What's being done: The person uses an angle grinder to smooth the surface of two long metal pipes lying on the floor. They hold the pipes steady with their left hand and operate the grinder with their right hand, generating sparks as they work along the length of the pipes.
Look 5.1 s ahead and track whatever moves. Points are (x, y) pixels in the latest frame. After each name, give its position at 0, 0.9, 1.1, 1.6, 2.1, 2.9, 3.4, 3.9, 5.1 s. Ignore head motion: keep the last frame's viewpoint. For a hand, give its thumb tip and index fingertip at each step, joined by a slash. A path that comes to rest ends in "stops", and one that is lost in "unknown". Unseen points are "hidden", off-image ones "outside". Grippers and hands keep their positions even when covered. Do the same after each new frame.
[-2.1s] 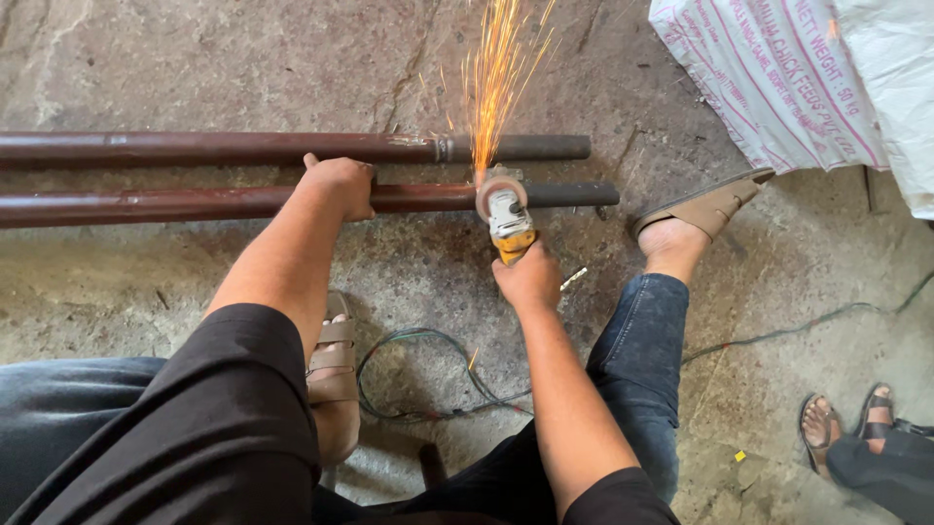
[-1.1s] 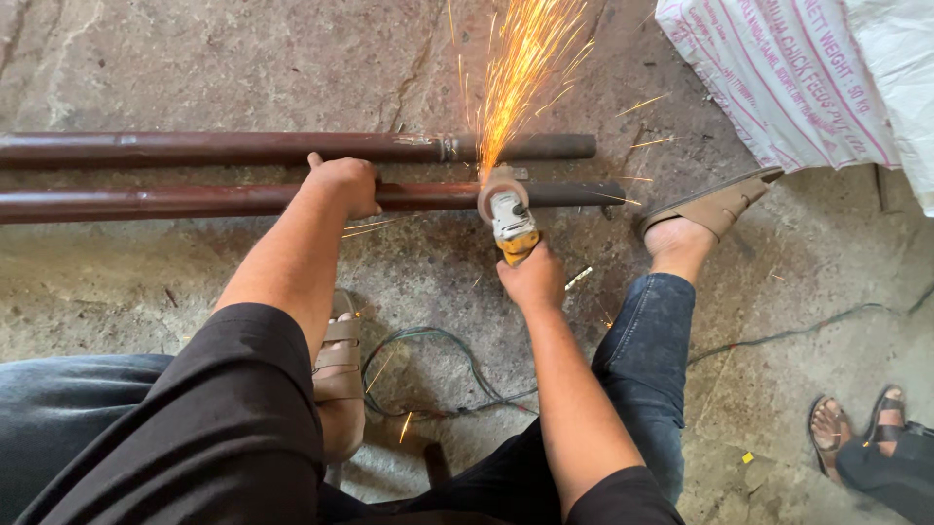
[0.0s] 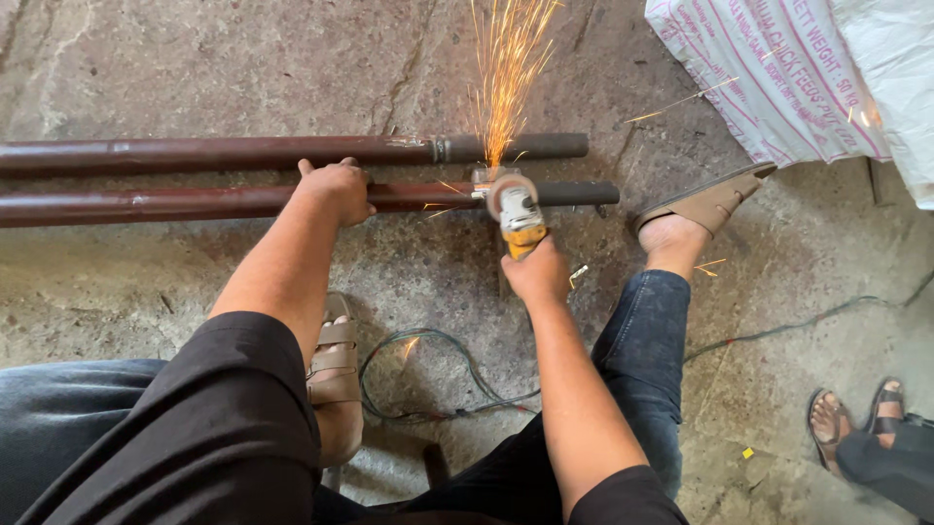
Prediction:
yellow angle grinder: (522, 232) (517, 226) (522, 224) (509, 231) (525, 229) (527, 230) (510, 232) (528, 226) (616, 224)
long maroon metal pipe with grey end: (306, 201) (305, 202) (303, 200) (308, 193) (309, 192) (307, 194) (306, 195) (305, 193) (282, 192)
left hand: (373, 212)/(367, 187) (360, 212)/(369, 184) (362, 210)/(367, 178) (371, 211)/(364, 181) (373, 210)/(360, 182) (372, 209)/(360, 185) (374, 206)/(361, 183) (374, 203)/(363, 184) (292, 198)/(306, 176)
right hand: (507, 257)/(540, 238) (502, 250)/(532, 235) (505, 251)/(543, 227) (498, 257)/(530, 238) (502, 256)/(537, 239) (507, 255)/(540, 239) (500, 259)/(530, 243) (506, 253)/(538, 236) (590, 222)/(609, 208)

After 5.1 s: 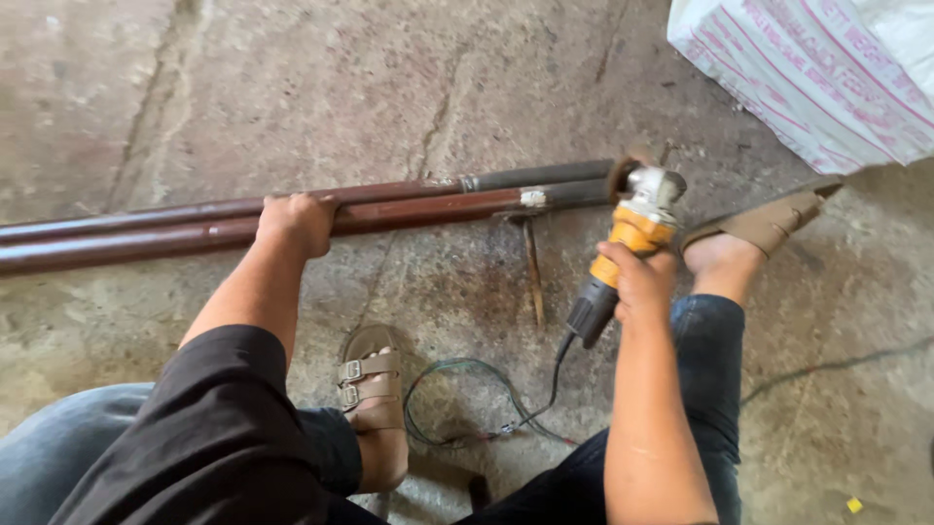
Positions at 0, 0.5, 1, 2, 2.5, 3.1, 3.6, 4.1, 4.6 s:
yellow angle grinder: (630, 245) (651, 258) (636, 253) (594, 251) (540, 256) (549, 252) (544, 275) (380, 402) (534, 320)
long maroon metal pipe with grey end: (309, 225) (302, 32) hidden hidden hidden hidden hidden (116, 201) (116, 201)
long maroon metal pipe with grey end: (248, 207) (248, 207) (339, 189) (374, 225) (361, 223) (350, 221) (333, 254) (287, 434) (313, 332)
left hand: (318, 230)/(332, 209) (191, 79)/(183, 21) (315, 195)/(320, 178) (356, 238)/(360, 212) (349, 231)/(364, 219) (346, 228)/(360, 217) (323, 255)/(330, 246) (240, 448)/(240, 446) (336, 337)/(342, 326)
right hand: (603, 244)/(623, 229) (623, 260)/(643, 242) (607, 252)/(623, 238) (567, 258)/(598, 252) (526, 278)/(555, 260) (529, 276)/(562, 261) (520, 282)/(548, 278) (360, 416)/(365, 398) (513, 323)/(523, 314)

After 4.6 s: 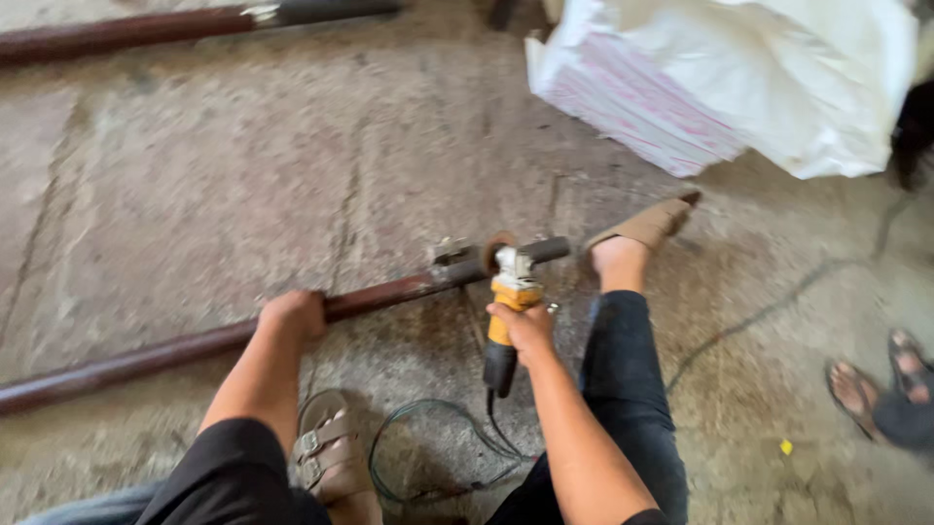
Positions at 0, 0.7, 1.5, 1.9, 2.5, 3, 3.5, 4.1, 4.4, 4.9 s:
yellow angle grinder: (511, 303) (520, 254) (513, 244) (515, 246) (518, 243) (519, 241) (530, 234) (516, 236) (513, 238) (526, 234)
long maroon metal pipe with grey end: (292, 322) (323, 238) (330, 214) (333, 213) (332, 209) (332, 205) stops
left hand: (312, 327)/(318, 316) (349, 251)/(356, 231) (346, 225)/(354, 207) (345, 226)/(355, 207) (354, 223)/(356, 200) (357, 222)/(355, 196) (355, 222)/(355, 195) (352, 214)/(357, 190) (353, 214)/(356, 191) (346, 209)/(354, 184)
right hand: (490, 307)/(499, 298) (504, 272)/(528, 268) (500, 262)/(527, 252) (502, 263)/(531, 252) (503, 262)/(531, 254) (500, 256)/(525, 247) stops

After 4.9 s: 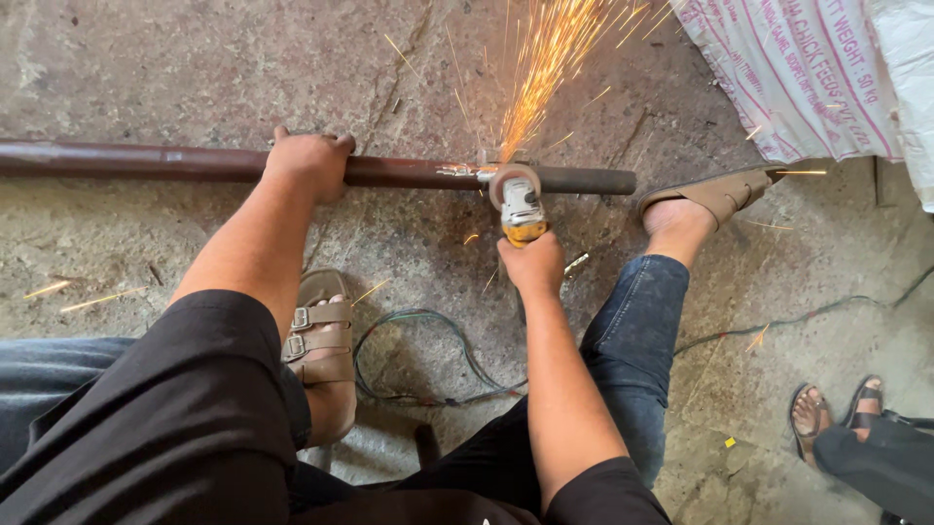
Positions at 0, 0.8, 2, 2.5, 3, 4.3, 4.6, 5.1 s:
left hand: (334, 182)/(345, 154) (332, 189)/(342, 167) (341, 184)/(343, 162) (340, 185)/(343, 161) (345, 182)/(347, 157) (351, 167)/(346, 149) (332, 171)/(343, 143) (332, 174)/(344, 148)

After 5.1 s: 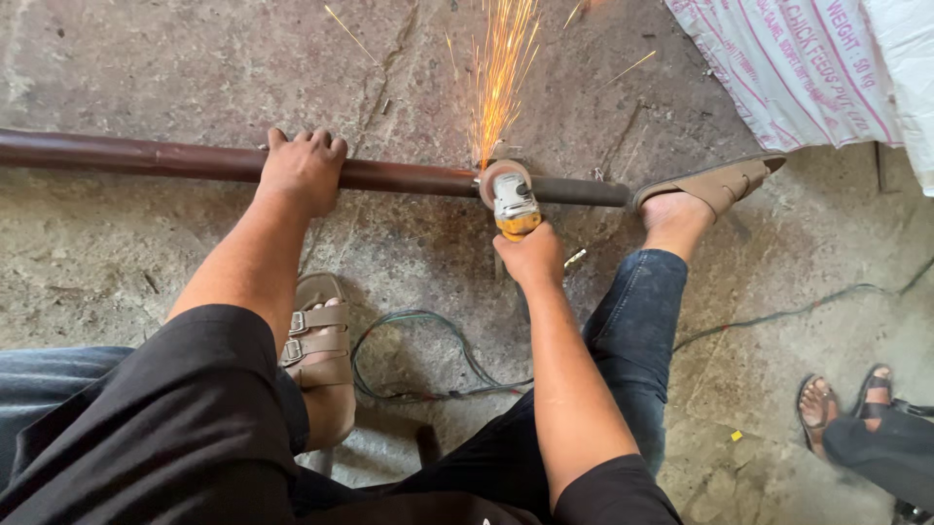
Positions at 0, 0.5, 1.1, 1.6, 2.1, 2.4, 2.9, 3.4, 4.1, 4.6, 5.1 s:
yellow angle grinder: (517, 217) (535, 207) (519, 213) (520, 208) (516, 208) (524, 206) (526, 206) (521, 214) (515, 203) (522, 200) (527, 199)
long maroon metal pipe with grey end: (315, 171) (311, 195) stops
left hand: (323, 178)/(334, 152) (339, 211)/(343, 175) (342, 214)/(343, 179) (341, 214)/(341, 180) (340, 210)/(341, 177) (339, 209)/(340, 177) (339, 208)/(341, 175) (342, 204)/(339, 175) (339, 205)/(341, 176) (333, 204)/(336, 185) (331, 198)/(335, 184)
right hand: (500, 236)/(529, 231) (512, 227)/(537, 230) (500, 230)/(527, 227) (497, 224)/(523, 219) (499, 225)/(525, 221) (506, 225)/(536, 218) (507, 228)/(531, 227) (504, 233)/(532, 232) (503, 224)/(534, 214) stops

